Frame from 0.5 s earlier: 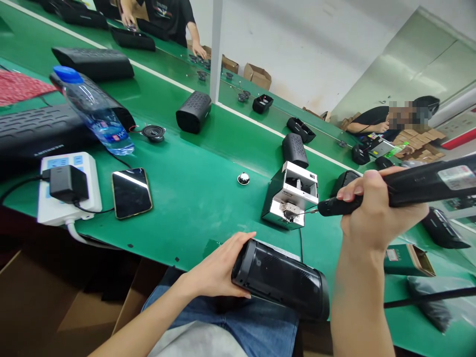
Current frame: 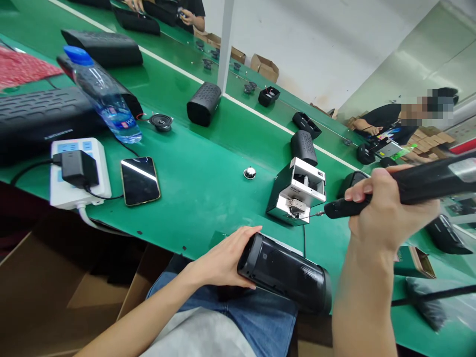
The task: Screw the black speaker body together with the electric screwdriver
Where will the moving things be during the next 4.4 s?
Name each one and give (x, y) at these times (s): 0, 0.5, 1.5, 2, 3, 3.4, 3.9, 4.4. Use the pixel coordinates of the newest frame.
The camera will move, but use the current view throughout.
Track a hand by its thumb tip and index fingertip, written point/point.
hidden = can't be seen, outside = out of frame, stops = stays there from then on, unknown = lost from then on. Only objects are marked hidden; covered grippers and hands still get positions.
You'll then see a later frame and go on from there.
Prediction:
black electric screwdriver: (403, 188) (386, 224) (334, 203) (425, 189) (416, 240) (366, 215) (360, 226) (450, 205)
right hand: (373, 173)/(386, 175) (384, 195)/(422, 179) (287, 195)/(301, 197) (389, 171)/(409, 173) (406, 213)/(447, 205) (320, 204)/(339, 205) (310, 210)/(333, 214) (411, 180)/(442, 186)

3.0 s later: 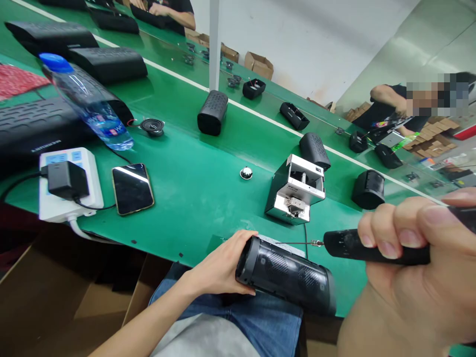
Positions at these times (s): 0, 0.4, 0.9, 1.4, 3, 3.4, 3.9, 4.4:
black electric screwdriver: (420, 241) (364, 215) (358, 227) (458, 200) outside (457, 258) (427, 265) outside
right hand: (408, 211)/(454, 200) (314, 205)/(335, 204) (304, 211)/(328, 214) (412, 173)/(447, 178) (471, 230)/outside (400, 229)/(431, 232) (381, 243)/(412, 247) (460, 208)/outside

